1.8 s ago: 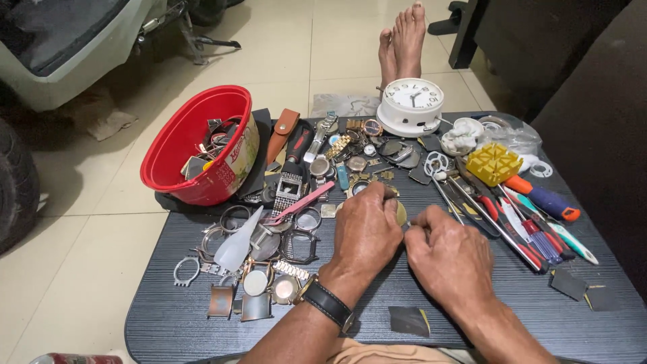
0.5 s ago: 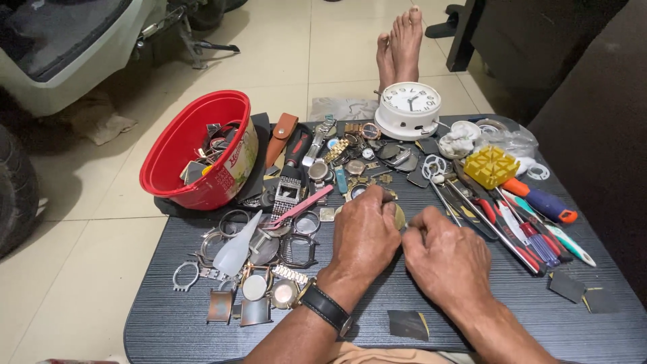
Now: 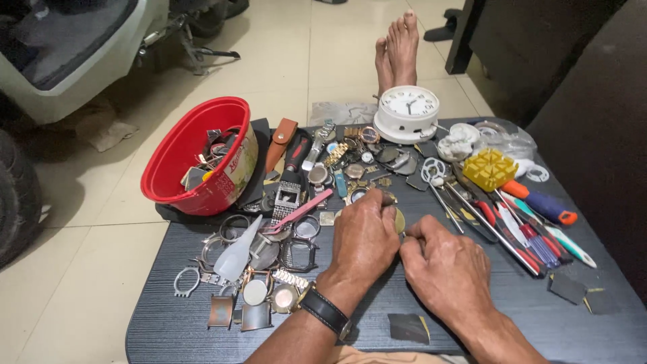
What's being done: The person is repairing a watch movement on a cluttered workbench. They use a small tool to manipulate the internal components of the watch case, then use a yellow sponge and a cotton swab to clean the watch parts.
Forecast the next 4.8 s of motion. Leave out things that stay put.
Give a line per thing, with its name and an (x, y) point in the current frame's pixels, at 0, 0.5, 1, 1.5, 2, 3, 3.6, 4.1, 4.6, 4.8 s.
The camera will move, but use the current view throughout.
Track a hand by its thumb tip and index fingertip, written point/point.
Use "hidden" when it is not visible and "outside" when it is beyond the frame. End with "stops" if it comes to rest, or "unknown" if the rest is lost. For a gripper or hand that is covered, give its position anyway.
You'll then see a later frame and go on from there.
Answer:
left hand: (387, 212)/(387, 209) (388, 215)/(389, 210) (387, 213)/(385, 209) (388, 213)/(384, 208) (388, 213)/(382, 208) (388, 214)/(386, 209) (386, 213)/(386, 208) (386, 213)/(386, 209) (388, 218)/(385, 192) (387, 216)/(390, 209)

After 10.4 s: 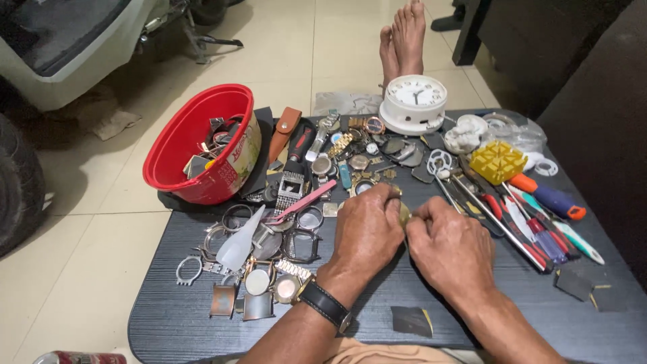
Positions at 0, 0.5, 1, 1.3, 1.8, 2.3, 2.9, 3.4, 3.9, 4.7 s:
right hand: (417, 224)/(423, 229) (416, 234)/(419, 244) (417, 223)/(423, 230) (419, 232)/(423, 238) (417, 235)/(422, 240) (419, 229)/(422, 234) (419, 230)/(423, 236) (419, 228)/(424, 236) (420, 230)/(423, 235) (417, 235)/(422, 242)

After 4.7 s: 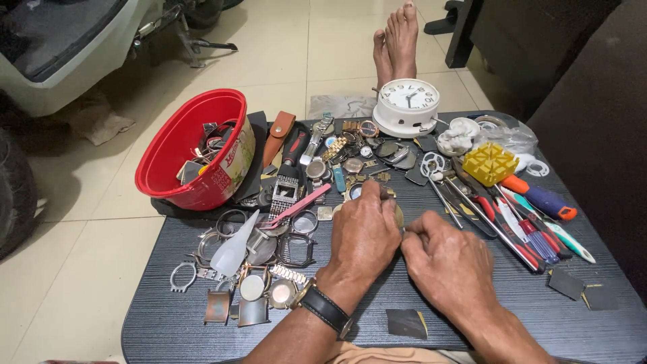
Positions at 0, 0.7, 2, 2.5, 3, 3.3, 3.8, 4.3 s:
right hand: (412, 238)/(417, 245) (414, 231)/(417, 237) (410, 228)/(413, 235) (413, 238)/(414, 246) (409, 240)/(412, 247) (409, 226)/(412, 233) (423, 232)/(421, 229) (419, 236)/(421, 240)

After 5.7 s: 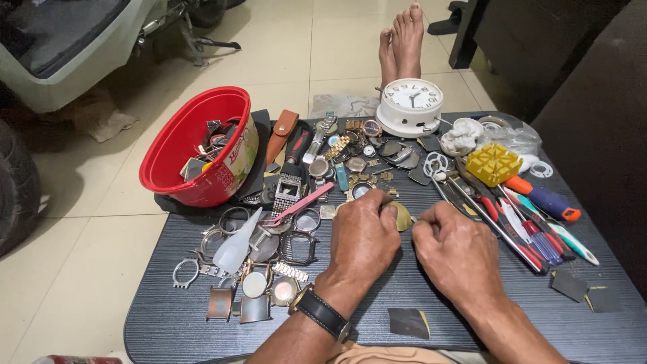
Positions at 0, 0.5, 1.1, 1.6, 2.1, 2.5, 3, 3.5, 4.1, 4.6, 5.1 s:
small thin grey tool: (413, 218) (416, 228) (416, 228) (414, 229) (406, 232) (408, 233) (410, 233) (411, 232) (413, 228) (412, 221) (411, 221)
right hand: (425, 229)/(424, 236) (426, 238)/(425, 245) (427, 239)/(427, 243) (423, 237)/(423, 244) (416, 239)/(417, 246) (419, 244)/(418, 251) (421, 231)/(423, 238) (420, 242)/(421, 250) (422, 238)/(424, 247) (421, 231)/(424, 241) (421, 231)/(423, 241)

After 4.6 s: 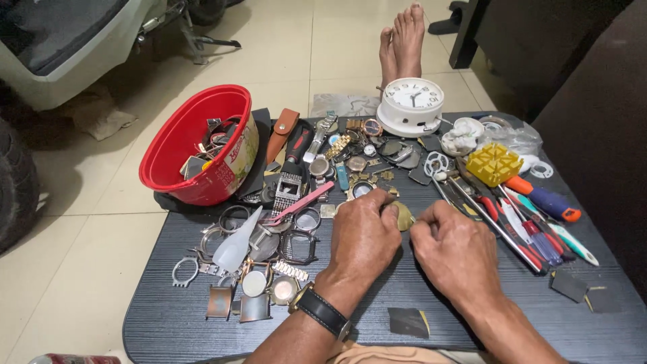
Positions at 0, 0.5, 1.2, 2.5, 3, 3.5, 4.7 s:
round brass watch disc: (399, 215) (398, 214) (399, 214) (408, 209) (405, 206) (406, 185) (404, 188)
left hand: (389, 210)/(391, 205) (386, 210)/(389, 205) (387, 210)/(389, 204) (411, 222)/(409, 199) (401, 216)/(398, 192) (383, 209)/(380, 200) (244, 212)/(246, 214)
right hand: (422, 229)/(425, 239) (421, 229)/(424, 239) (417, 232)/(418, 240) (418, 202)/(418, 195) (420, 207)/(423, 193) (420, 201)/(436, 175) (412, 204)/(418, 188)

